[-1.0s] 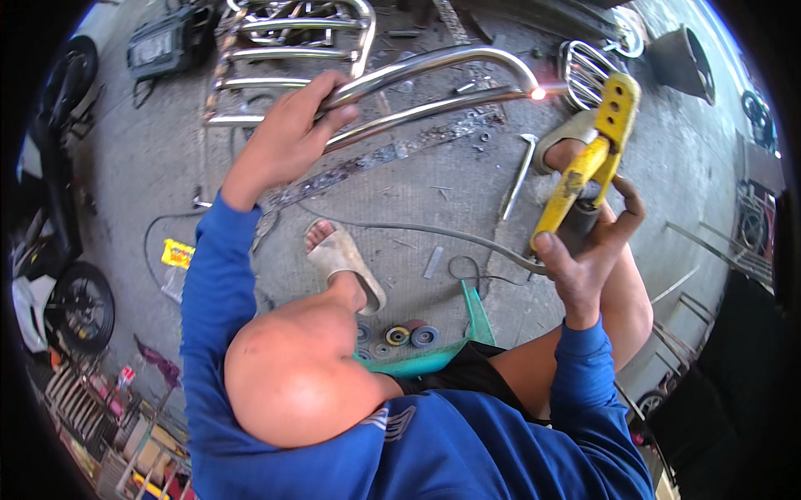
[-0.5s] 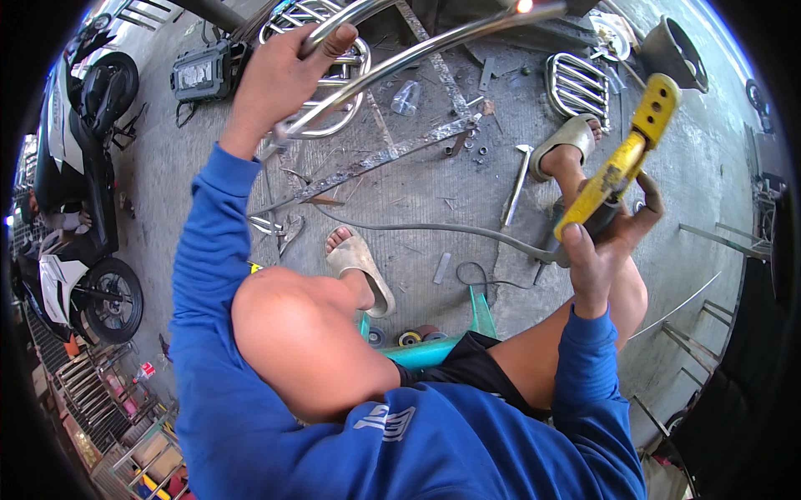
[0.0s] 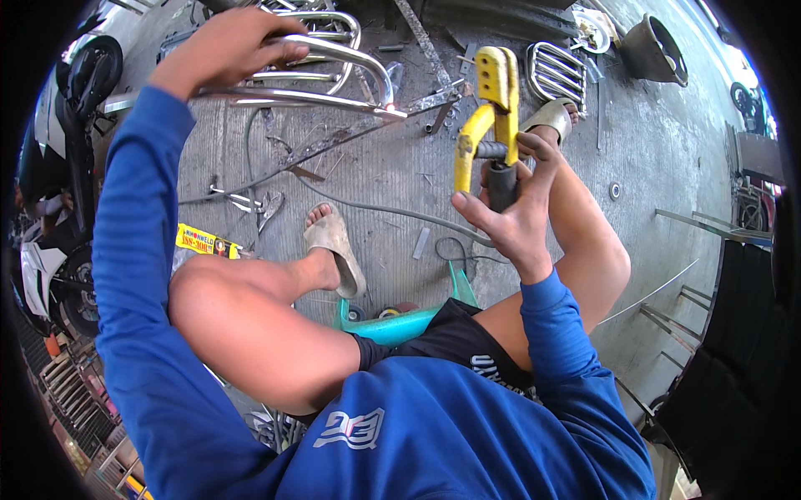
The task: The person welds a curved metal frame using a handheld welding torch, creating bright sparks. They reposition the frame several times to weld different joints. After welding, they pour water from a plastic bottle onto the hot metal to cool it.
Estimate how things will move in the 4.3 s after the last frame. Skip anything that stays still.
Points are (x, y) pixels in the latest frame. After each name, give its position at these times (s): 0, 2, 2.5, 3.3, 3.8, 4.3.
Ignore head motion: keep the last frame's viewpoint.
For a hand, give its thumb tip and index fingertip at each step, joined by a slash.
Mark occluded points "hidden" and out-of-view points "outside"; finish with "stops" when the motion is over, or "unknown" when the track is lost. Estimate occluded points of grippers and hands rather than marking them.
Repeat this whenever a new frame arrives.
yellow electrode holder: (497, 137) (422, 150) (424, 154) (420, 151) (422, 152) (415, 152)
curved steel tube frame: (275, 75) hidden hidden (324, 42) (342, 51) (350, 53)
right hand: (456, 196)/(520, 142) (385, 205)/(438, 159) (385, 207)/(440, 164) (385, 198)/(434, 154) (387, 199)/(441, 156) (387, 199)/(431, 155)

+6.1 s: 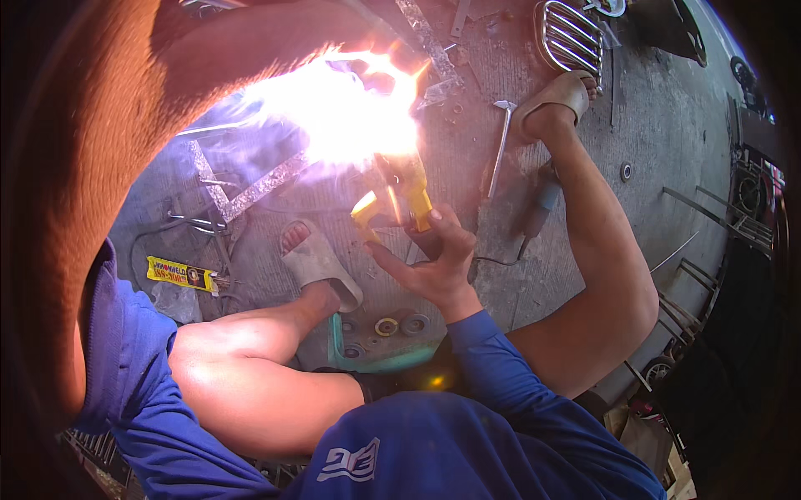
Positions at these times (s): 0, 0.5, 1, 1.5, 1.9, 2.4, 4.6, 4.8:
yellow electrode holder: (403, 194) (414, 203) (539, 178) (603, 157) (603, 234) (587, 241) (509, 248) (493, 280)
curved steel tube frame: hidden (329, 70) hidden (91, 171) (176, 133) (175, 161) (369, 109) (369, 109)
left hand: (320, 66)/(285, 19) (313, 64)/(275, 16) (178, 101)/(156, 81) (252, 47)/(225, 38) (299, 68)/(279, 50) (308, 90)/(296, 69) (138, 286)/(133, 262) (277, 249)/(320, 216)
right hand: (376, 244)/(426, 205) (376, 255)/(444, 219) (474, 220)/(547, 156) (583, 194)/(598, 124) (601, 275)/(598, 188) (643, 238)/(580, 205) (508, 282)/(481, 254) (485, 315)/(467, 285)

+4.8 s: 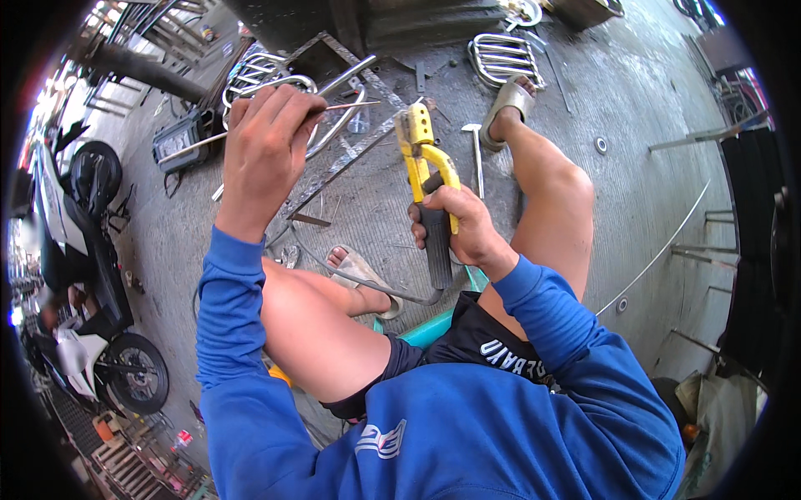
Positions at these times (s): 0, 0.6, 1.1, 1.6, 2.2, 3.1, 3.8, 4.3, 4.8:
yellow electrode holder: (428, 177) (438, 176) (432, 177) (505, 138) (509, 145) (456, 132) (447, 136) (450, 126) (471, 123)
curved steel tube frame: (319, 110) (319, 110) (319, 110) (301, 125) (267, 113) (305, 114) stops
long thin welding rod: (260, 125) (307, 113) (304, 108) (443, 44) (443, 69) (397, 90) (392, 94) (396, 88) (404, 80)
left hand: (310, 124)/(319, 106) (354, 122)/(369, 112) (357, 127)/(377, 119) (298, 122)/(286, 110) (251, 104)/(256, 88) (294, 70)/(284, 66) (295, 69)/(281, 64) (287, 73)/(272, 69) (287, 76)/(271, 71)
right hand: (429, 197)/(420, 192) (442, 196)/(427, 194) (439, 192)/(424, 196) (477, 148)/(505, 134) (470, 173)/(520, 137) (426, 182)/(477, 121) (422, 181)/(466, 116) (424, 173)/(467, 111) (443, 149)/(486, 113)

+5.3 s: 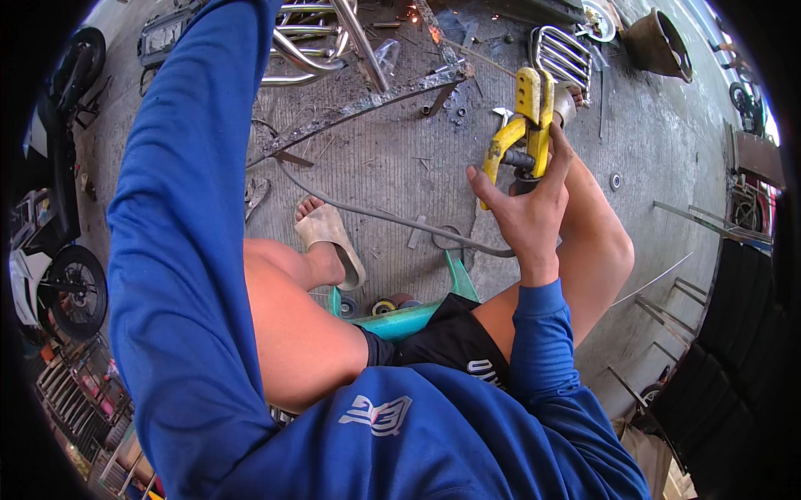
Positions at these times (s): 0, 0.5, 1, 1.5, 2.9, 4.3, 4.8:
yellow electrode holder: (526, 131) (527, 140) (527, 132) (485, 188) (482, 156) stops
curved steel tube frame: (330, 30) (308, 40) (329, 32) (324, 44) (288, 49) (316, 45) (309, 44)
long thin welding rod: (479, 56) (455, 64) (430, 74) (406, 84) (404, 75) stops
right hand: (474, 170)/(551, 122) (477, 173)/(551, 125) (477, 170)/(551, 127) (430, 246)/(512, 177) (431, 218)/(503, 138) (433, 224)/(509, 141) (431, 222)/(500, 140)

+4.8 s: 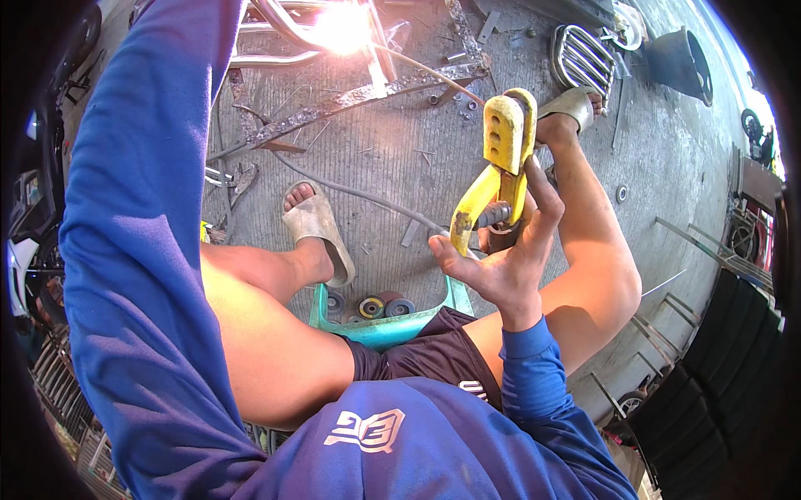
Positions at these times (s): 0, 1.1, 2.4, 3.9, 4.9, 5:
yellow electrode holder: (503, 175) (503, 176) (480, 189) (472, 182) stops
curved steel tube frame: (307, 20) (319, 20) (282, 26) (262, 51) (271, 49) (272, 48)
long thin welding rod: (425, 67) (423, 66) (408, 85) (405, 93) stops
left hand: outside outside outside outside/(261, 6) stops
right hand: (434, 246)/(525, 162) (432, 241)/(528, 160) (421, 255)/(507, 176) (415, 245)/(496, 167) stops

